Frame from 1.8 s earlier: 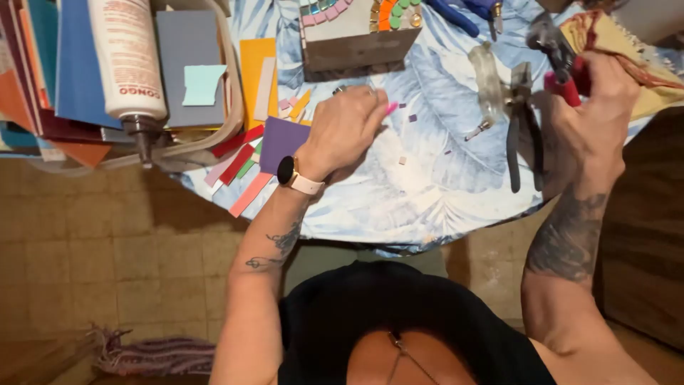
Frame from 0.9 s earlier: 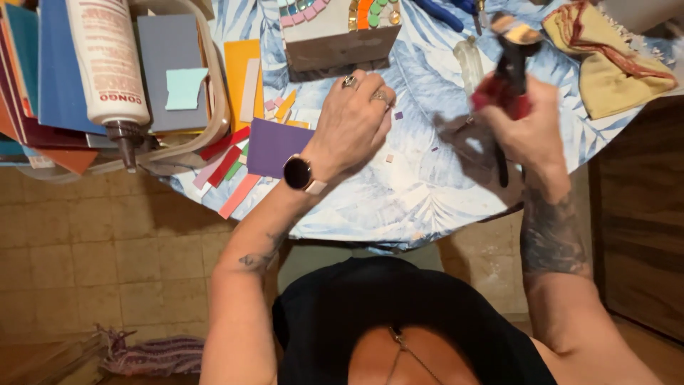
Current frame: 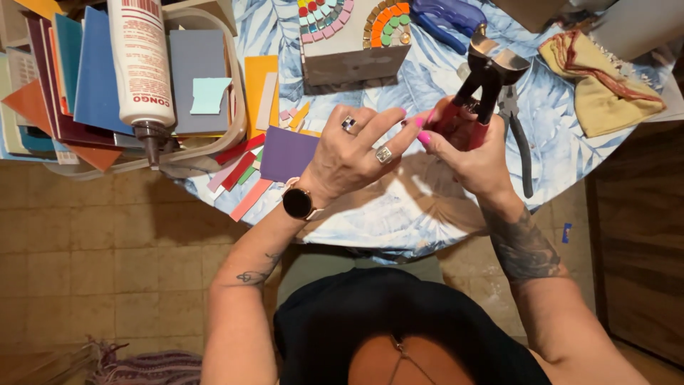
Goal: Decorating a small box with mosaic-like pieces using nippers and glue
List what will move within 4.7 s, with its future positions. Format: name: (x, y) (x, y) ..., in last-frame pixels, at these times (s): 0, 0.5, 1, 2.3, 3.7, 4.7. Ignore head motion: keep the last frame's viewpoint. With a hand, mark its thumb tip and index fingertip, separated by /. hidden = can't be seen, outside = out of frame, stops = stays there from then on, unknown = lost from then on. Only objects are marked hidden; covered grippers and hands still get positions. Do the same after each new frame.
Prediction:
red-handled tile nippers: (480, 91) (460, 134) (429, 152) (452, 126) (426, 95) (424, 93)
small purple mosaic tile: hidden (406, 122) hidden hidden (379, 96) (380, 94)
left hand: (401, 136)/(416, 122) (399, 116)/(398, 123) (412, 111)/(411, 124) (367, 74)/(363, 97) (374, 85)/(366, 106) (377, 86)/(366, 100)
right hand: (420, 133)/(432, 118) (412, 128)/(427, 125) (425, 160)/(444, 84) (438, 153)/(436, 146) (450, 110)/(445, 97) (438, 112)/(439, 88)

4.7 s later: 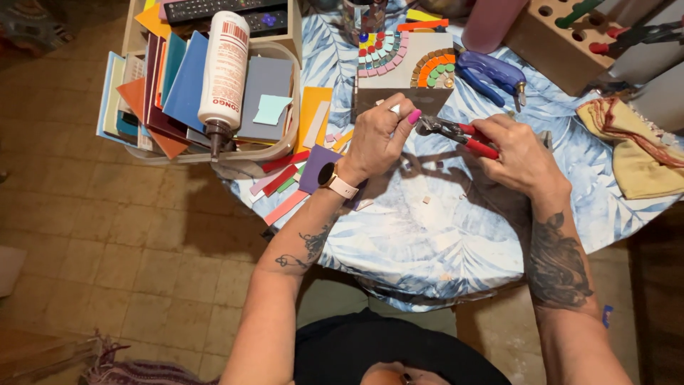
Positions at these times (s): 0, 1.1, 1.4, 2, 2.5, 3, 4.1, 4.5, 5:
red-handled tile nippers: (457, 134) (460, 136) (459, 135) (460, 137) (460, 136) (460, 136) (458, 136) (458, 136) (472, 128)
right hand: (469, 151)/(472, 131) (469, 151)/(471, 132) (474, 151)/(471, 133) (477, 155)/(472, 132) (479, 156)/(473, 132) (478, 158)/(470, 130) (476, 155)/(472, 131) (481, 161)/(474, 135) (473, 143)/(469, 122)

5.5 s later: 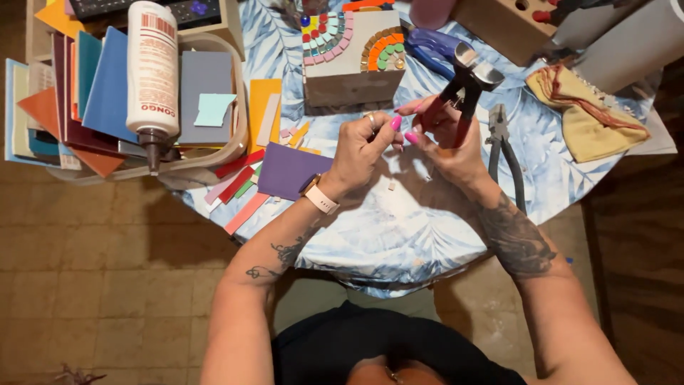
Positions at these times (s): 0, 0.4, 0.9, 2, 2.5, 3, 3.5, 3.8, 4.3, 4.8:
red-handled tile nippers: (460, 94) (451, 101) (453, 105) (456, 102) (480, 83) (480, 83) (501, 81) (501, 80) (485, 77) (425, 123)
small purple mosaic tile: hidden (403, 126) (401, 133) (403, 125) (367, 152) (368, 153) hidden hidden hidden hidden
left hand: (401, 120)/(403, 141) (398, 116)/(403, 139) (399, 120)/(403, 138) (406, 127)/(405, 138) (357, 143)/(349, 150) (356, 133)/(338, 140) (402, 160)/(392, 138) (374, 146)/(393, 142) (384, 148)/(392, 139) (394, 149)/(388, 124)
right hand: (405, 136)/(416, 114) (400, 134)/(412, 121) (403, 136)/(416, 120) (405, 125)/(416, 111) (431, 102)/(433, 95) (436, 103)/(437, 94) (453, 98)/(451, 90) (452, 97)/(450, 88) (438, 99)/(439, 91) (398, 151)/(398, 131)

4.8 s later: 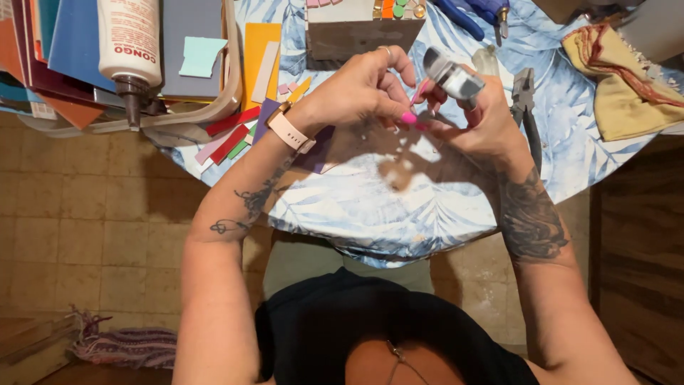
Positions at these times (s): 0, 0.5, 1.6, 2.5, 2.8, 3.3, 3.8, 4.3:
red-handled tile nippers: (452, 88) (436, 110) (470, 89) (439, 79) (436, 87) (434, 98) (431, 99) (438, 90)
small purple mosaic tile: (419, 124) hidden (431, 86) (396, 82) (383, 80) hidden hidden hidden
left hand: (412, 116)/(408, 87) (404, 113)/(416, 84) (422, 82)/(422, 63) (379, 56)/(374, 86) (379, 63)/(375, 93) (387, 84)/(373, 97) (383, 88)/(374, 98) (394, 77)/(384, 90)
right hand: (417, 119)/(419, 95) (412, 121)/(428, 90) (429, 96)/(450, 68) (463, 108)/(453, 85) (455, 114)/(447, 89) (454, 118)/(447, 87) (454, 119)/(445, 90) (459, 115)/(450, 84)

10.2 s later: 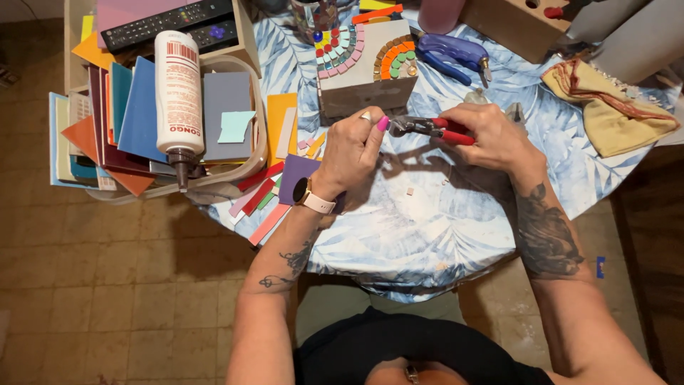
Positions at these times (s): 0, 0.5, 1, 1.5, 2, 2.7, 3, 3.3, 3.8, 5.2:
red-handled tile nippers: (430, 128) (460, 90) (449, 107) (447, 103) (446, 106) (434, 116) (440, 112) (473, 100) (436, 112) (494, 75)
left hand: (384, 121)/(379, 137) (395, 118)/(402, 141) (401, 131)/(405, 148) (409, 127)/(413, 151) (403, 133)/(406, 151) (408, 136)/(410, 146) (405, 133)/(413, 138) (402, 124)/(416, 125) (404, 132)/(418, 127) (373, 159)/(359, 162)
right hand: (444, 145)/(438, 125) (419, 141)/(427, 115) (407, 140)/(420, 123) (410, 141)/(423, 122) (410, 143)/(420, 120) (408, 142)/(419, 124) (411, 141)/(420, 120) (420, 134)/(434, 109) (414, 134)/(425, 110) (439, 110)/(444, 101)

